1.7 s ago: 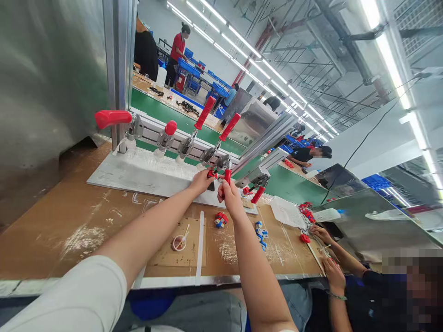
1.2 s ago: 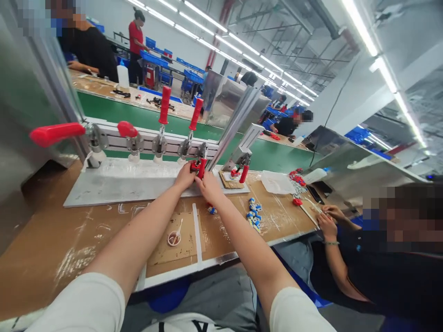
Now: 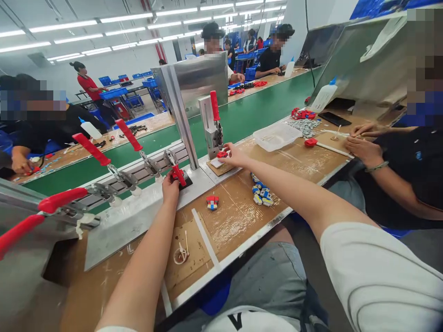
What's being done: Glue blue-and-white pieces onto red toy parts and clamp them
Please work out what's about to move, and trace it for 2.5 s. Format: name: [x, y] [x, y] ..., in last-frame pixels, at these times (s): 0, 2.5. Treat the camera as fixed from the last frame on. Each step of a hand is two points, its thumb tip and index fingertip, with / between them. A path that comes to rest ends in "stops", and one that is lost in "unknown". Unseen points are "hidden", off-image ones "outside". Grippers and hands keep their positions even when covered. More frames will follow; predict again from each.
red toy with blue-and-white piece: [222, 154] [262, 111]
right hand: [218, 159]/[222, 149] [269, 142]/[275, 145]

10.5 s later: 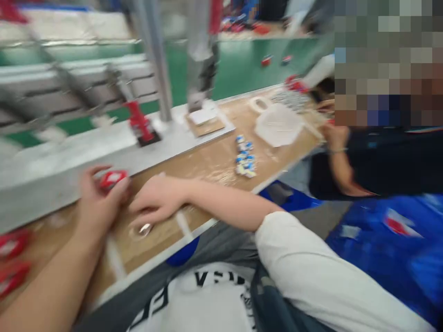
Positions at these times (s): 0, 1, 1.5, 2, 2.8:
red toy part: [113, 180] [109, 186] [109, 188] [109, 191] [122, 183]
left hand: [130, 179]/[111, 168] [128, 181]/[121, 176] unknown
right hand: [129, 228]/[149, 219] [121, 238]/[144, 225] [133, 236]/[151, 221] [125, 243]/[141, 242] [131, 233]/[146, 220]

